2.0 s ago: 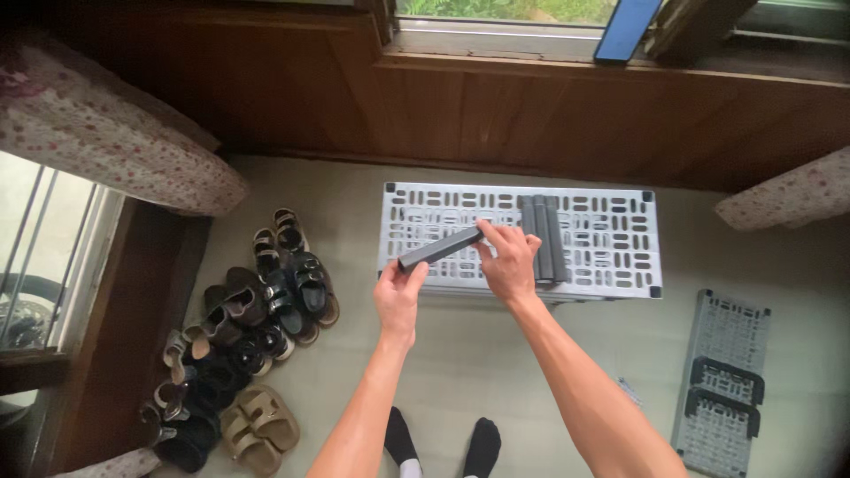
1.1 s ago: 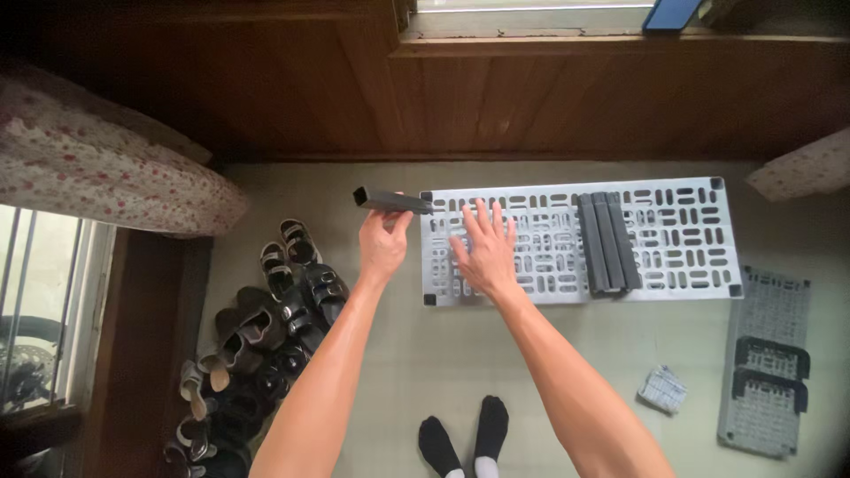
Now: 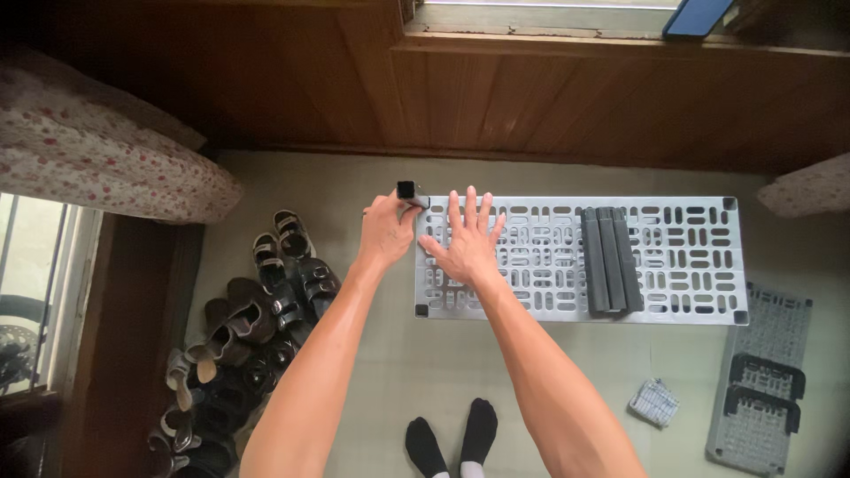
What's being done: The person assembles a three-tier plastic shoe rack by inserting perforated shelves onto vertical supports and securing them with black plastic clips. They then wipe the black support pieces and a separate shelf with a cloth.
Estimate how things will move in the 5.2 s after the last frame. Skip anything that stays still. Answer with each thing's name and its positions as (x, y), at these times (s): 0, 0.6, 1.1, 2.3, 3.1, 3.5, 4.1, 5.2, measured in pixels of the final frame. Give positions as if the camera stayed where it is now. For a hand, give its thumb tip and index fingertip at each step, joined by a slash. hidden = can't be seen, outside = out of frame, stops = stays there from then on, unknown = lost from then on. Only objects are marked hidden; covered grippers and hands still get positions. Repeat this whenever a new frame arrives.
dark gray square tube: (413, 195) (422, 189) (425, 189) (423, 185) (423, 187) (422, 190) hidden (423, 177)
left hand: (416, 208)/(416, 201) (421, 205)/(421, 187) (417, 210)/(424, 192) (402, 181)/(413, 187) (404, 172)/(413, 183) (408, 174)/(416, 183) (425, 243)/(425, 258) (527, 258)/(521, 253)
right hand: (423, 241)/(456, 195) (424, 240)/(444, 199) (434, 209)/(428, 192) (433, 180)/(445, 173) (434, 174)/(437, 173) (431, 175)/(431, 172) (419, 133)/(418, 174) (593, 255)/(597, 253)

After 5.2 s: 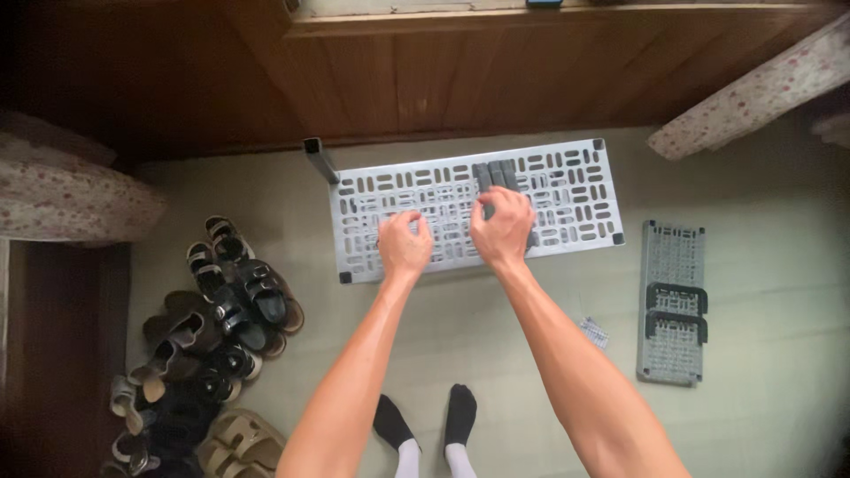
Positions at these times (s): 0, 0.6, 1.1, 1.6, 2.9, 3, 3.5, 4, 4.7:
dark gray square tube: (483, 183) (495, 195) (452, 217) (364, 262) (315, 288) (319, 286) stops
left hand: (423, 218)/(418, 215) (465, 230)/(459, 224) (422, 239)/(418, 216) (340, 284)/(335, 271) (326, 300)/(327, 286) (329, 300)/(330, 287) (324, 300)/(326, 284) (337, 294)/(322, 280) (303, 297)/(315, 276)
right hand: (477, 206)/(481, 204) (486, 227)/(508, 223) (464, 243)/(479, 233) (391, 269)/(404, 229) (360, 285)/(357, 267) (360, 286)/(356, 268) (359, 286)/(356, 268) (337, 296)/(335, 274) (332, 292)/(336, 254)

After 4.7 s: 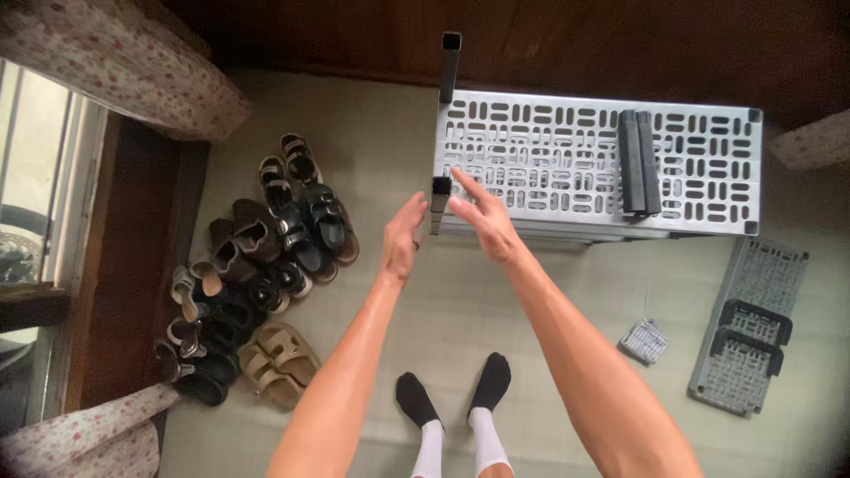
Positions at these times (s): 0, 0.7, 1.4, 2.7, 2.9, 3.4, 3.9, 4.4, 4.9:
dark gray square tube: (440, 197) (439, 198) (441, 201) (487, 190) stops
dark gray square tube: (632, 162) (632, 162) (632, 162) (632, 162) (640, 143) (633, 156) (668, 148) (716, 131) (761, 89)
left hand: (416, 210)/(420, 195) (428, 193)/(415, 181) (437, 218)/(437, 197) (567, 191)/(557, 195) (617, 179)/(605, 182) (639, 172)/(627, 176) (678, 153)/(700, 107) (735, 123)/(761, 94) (818, 93)/(821, 81)
right hand: (454, 207)/(456, 172) (448, 198)/(454, 171) (441, 146)/(444, 152) (645, 169)/(650, 164) (648, 181)/(670, 178) (644, 192)/(666, 191) (705, 172)/(698, 188) (808, 126)/(774, 148) (807, 117)/(804, 106)

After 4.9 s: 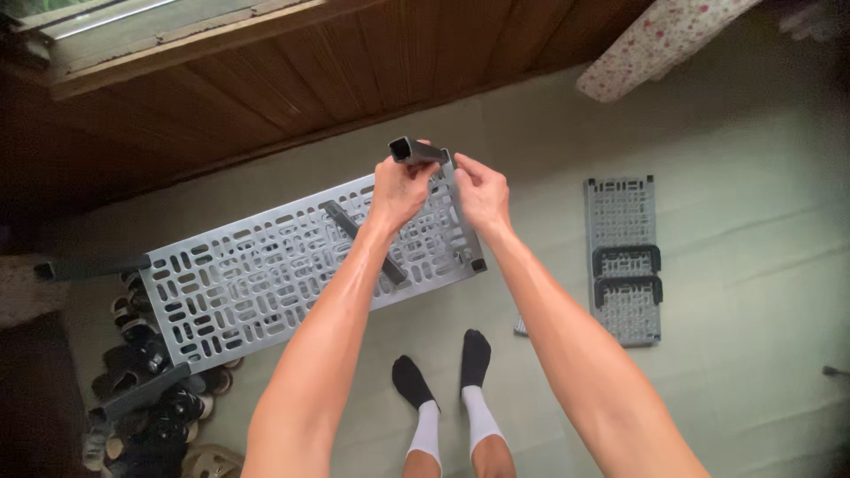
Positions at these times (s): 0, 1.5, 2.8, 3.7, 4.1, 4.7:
dark gray square tube: (418, 153) (448, 149) (443, 146) hidden hidden (413, 145)
left hand: (434, 164)/(433, 151) (442, 169)/(445, 136) (428, 138)/(421, 133) (441, 197)/(415, 160) (441, 195)/(415, 157) (338, 232)/(324, 219)
right hand: (458, 173)/(460, 156) (445, 170)/(448, 148) (452, 144)/(455, 130) (437, 86)/(442, 130) (440, 91)/(449, 131) (385, 180)/(391, 177)

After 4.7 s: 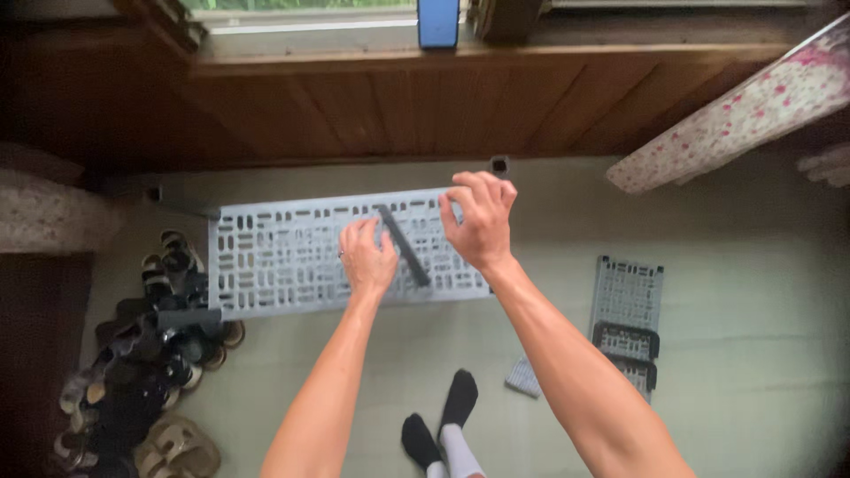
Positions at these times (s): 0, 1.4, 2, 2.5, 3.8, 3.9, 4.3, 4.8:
dark gray square tube: (404, 246) (485, 314) (496, 319) (486, 317) (472, 307) stops
left hand: (385, 236)/(376, 222) (439, 325)/(439, 306) (449, 317)/(446, 293) (448, 317)/(448, 295) (448, 309)/(459, 291) (444, 303)/(457, 298) (463, 312)/(454, 285) (469, 320)/(457, 287)
right hand: (446, 199)/(452, 198) (480, 332)/(483, 328) (480, 331)/(486, 325) (469, 330)/(475, 324) (491, 324)/(481, 292) (503, 316)/(486, 288) (488, 320)/(489, 286) (486, 307)/(486, 284)

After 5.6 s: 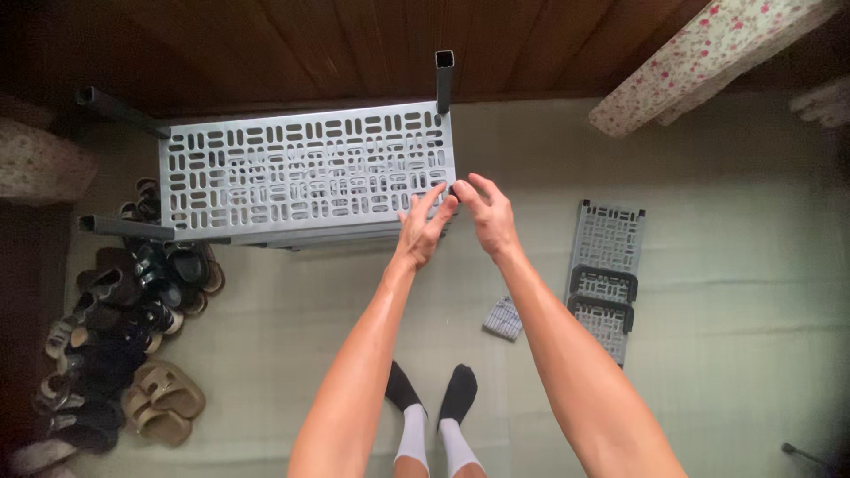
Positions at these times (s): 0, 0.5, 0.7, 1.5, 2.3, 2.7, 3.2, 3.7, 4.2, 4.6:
dark gray square tube: (453, 193) (453, 202) (454, 207) (454, 224) (454, 224) hidden hidden hidden hidden hidden
black U-shaped plastic handle: (603, 304) (603, 304) (603, 304) (603, 304) (603, 304) (603, 304) (567, 308) (558, 299) (560, 269) (537, 271)
black U-shaped plastic handle: (606, 272) (606, 272) (606, 272) (606, 272) (606, 272) (606, 272) (606, 272) (606, 272) (572, 281) (548, 286)
left hand: (449, 204)/(444, 187) (428, 221)/(414, 190) (431, 221)/(417, 189) (437, 234)/(421, 205) (493, 345)/(481, 315) (545, 355)/(536, 330) (543, 317)/(538, 304) (532, 307)/(520, 305) (535, 277)/(524, 275) (509, 283)/(499, 276)
right hand: (461, 189)/(467, 179) (428, 145)/(451, 146) (435, 158)/(450, 155) (457, 144)/(459, 153) (568, 321)/(566, 310) (616, 342)/(615, 334) (588, 313)/(592, 307) (582, 310)/(596, 300) (585, 284)/(593, 279) (561, 287)/(571, 279)

